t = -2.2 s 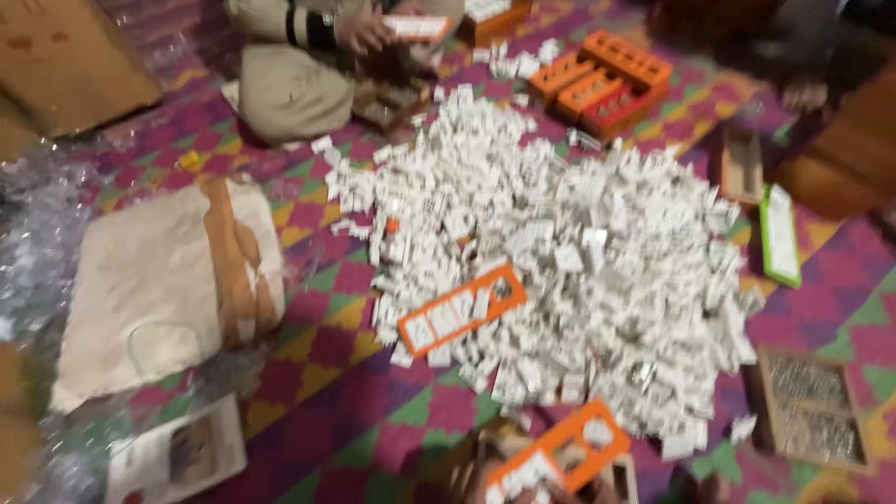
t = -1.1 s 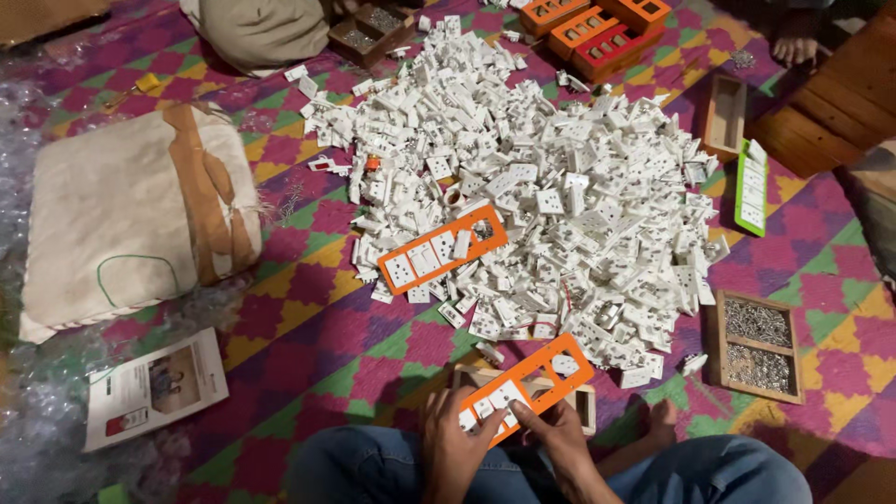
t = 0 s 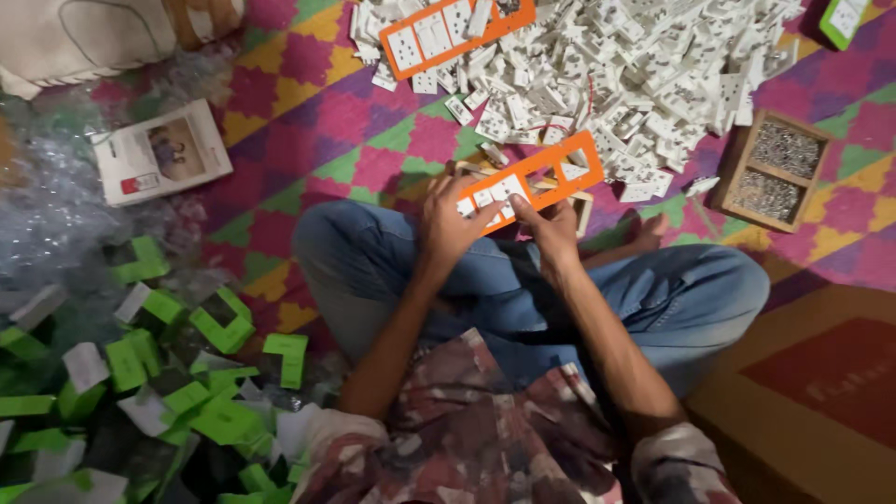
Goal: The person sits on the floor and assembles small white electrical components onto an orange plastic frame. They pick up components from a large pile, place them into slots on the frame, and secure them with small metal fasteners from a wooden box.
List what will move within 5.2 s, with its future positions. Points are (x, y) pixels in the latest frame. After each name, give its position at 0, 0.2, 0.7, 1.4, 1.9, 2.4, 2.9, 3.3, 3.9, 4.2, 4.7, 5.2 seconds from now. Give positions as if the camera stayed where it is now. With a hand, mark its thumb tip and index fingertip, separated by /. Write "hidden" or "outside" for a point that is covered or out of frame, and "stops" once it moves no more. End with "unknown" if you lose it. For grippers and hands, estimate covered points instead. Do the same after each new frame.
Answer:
orange plastic frame with white sockets: (528, 183) (534, 183) (544, 201) (548, 198) (542, 194) (546, 202) (549, 192) (551, 192) (545, 187) stops
left hand: (502, 203)/(480, 180) (504, 204)/(485, 178) (503, 205)/(485, 170) (414, 167)/(393, 155) (469, 178)/(459, 175) (492, 212)/(477, 210) (493, 206)/(478, 202) (494, 207)/(478, 204) (495, 199)/(482, 197) stops
right hand: (519, 199)/(525, 199) (522, 199)/(527, 193) (536, 203)/(546, 202) (553, 214)/(549, 222) (551, 213)/(568, 224) (547, 209)/(543, 222) (548, 202)/(543, 216) (549, 196)/(544, 211) (552, 190)/(550, 204) (552, 187)/(552, 200) stops

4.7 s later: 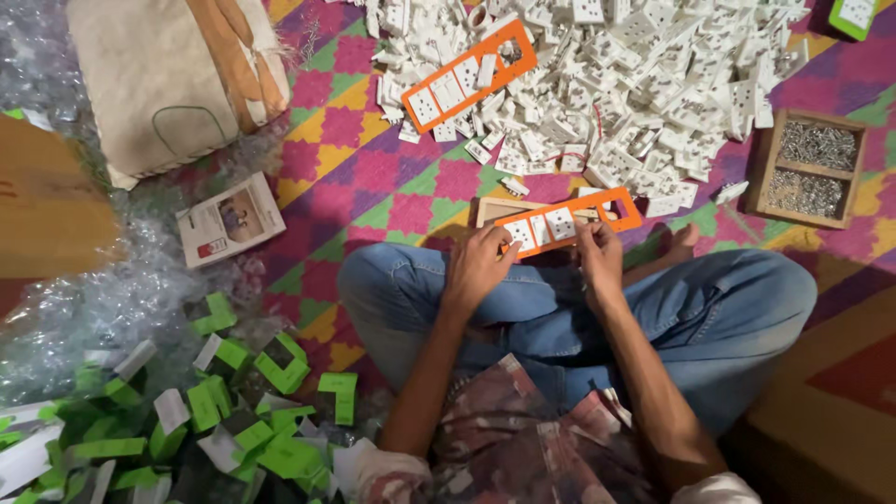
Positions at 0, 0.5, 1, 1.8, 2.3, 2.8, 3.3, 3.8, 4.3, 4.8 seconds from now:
orange plastic frame with white sockets: (566, 224) (567, 222) (577, 226) (572, 235) (566, 234) (555, 231) (555, 233) (557, 233) (558, 235) (557, 241)
left hand: (518, 242)/(505, 238) (520, 244)/(508, 243) (521, 249)/(510, 247) (535, 272)/(515, 219) (527, 264)/(515, 216) (542, 267)/(518, 215) (538, 260)/(520, 216) (537, 278)/(520, 212) (531, 265)/(525, 216) (530, 268)/(528, 215)
right hand: (582, 219)/(582, 235) (582, 220)/(583, 234) (598, 219)/(596, 231) (569, 253)/(571, 222) (561, 265)/(571, 211) (547, 264)/(548, 213) (543, 271)/(545, 218) (545, 269)/(548, 215) (540, 269)/(551, 220) (542, 277)/(541, 217)

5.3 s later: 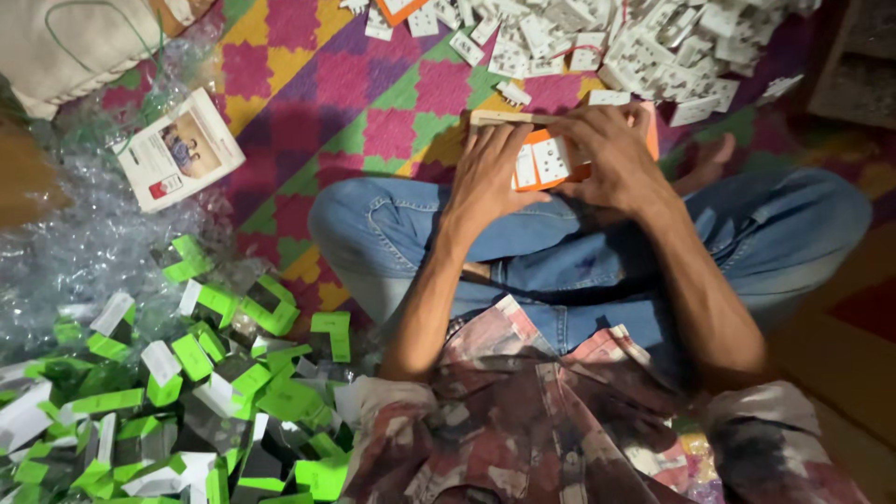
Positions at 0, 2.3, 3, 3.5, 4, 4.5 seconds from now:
orange plastic frame with white sockets: (574, 153) (564, 150) (570, 145) (561, 154) (560, 165) (559, 167)

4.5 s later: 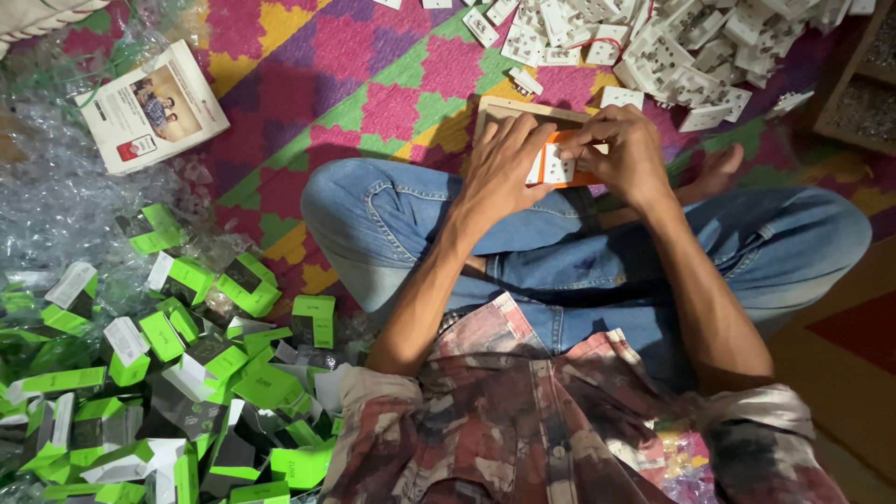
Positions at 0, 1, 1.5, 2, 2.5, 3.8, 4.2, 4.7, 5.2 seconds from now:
orange plastic frame with white sockets: (574, 162) (575, 167) (577, 169) (577, 169) (575, 167) (586, 162) (589, 158) (589, 166) (590, 147)
left hand: (548, 189)/(550, 125) (547, 199)/(555, 134) (543, 200)/(559, 135) (549, 197)/(559, 136) (546, 190)/(562, 134) (549, 196)/(569, 123) (544, 175)/(573, 120) (542, 163)/(576, 122) (562, 179)/(570, 120)
right hand: (573, 157)/(568, 143) (573, 155)/(570, 141) (567, 159)/(585, 139) (568, 161)/(577, 140) (570, 156)/(577, 136) (575, 141)/(596, 128) (576, 137)/(599, 126) (592, 124)/(601, 120) (610, 107)/(624, 100)

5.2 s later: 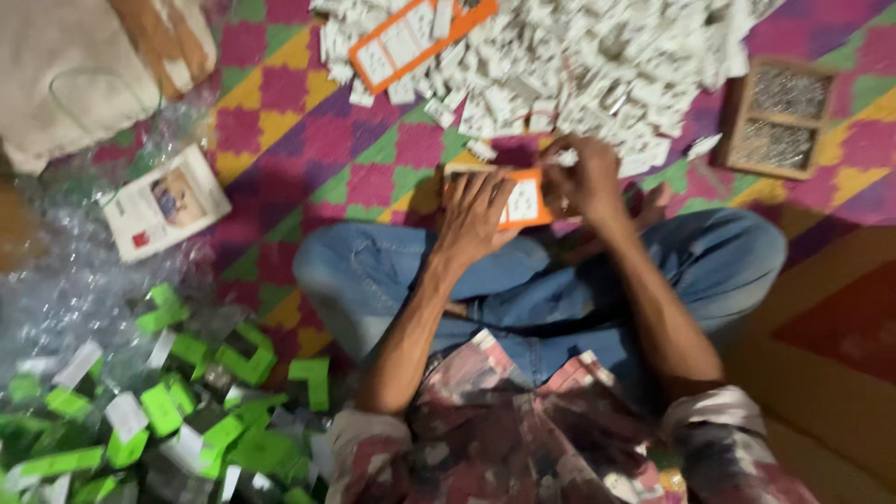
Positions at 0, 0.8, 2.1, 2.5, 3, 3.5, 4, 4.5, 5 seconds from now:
orange plastic frame with white sockets: (532, 196) (518, 135) (438, 126) (448, 126) (455, 125) (455, 127) (457, 128) (467, 133) (495, 146)
left hand: (514, 226)/(511, 175) (505, 187)/(480, 150) (419, 157)/(462, 143) (427, 155)/(473, 143) (431, 148)/(472, 140) (434, 149)/(475, 138) (434, 149)/(474, 134) (446, 153)/(483, 142) (481, 166)/(492, 157)
right hand: (543, 163)/(553, 156) (680, 100)/(680, 107) (756, 133)/(767, 123) (749, 132)/(760, 127) (744, 135)/(760, 128) (727, 133)/(737, 130) (778, 86)/(791, 82) (607, 103)/(605, 91) (518, 170)/(516, 163)

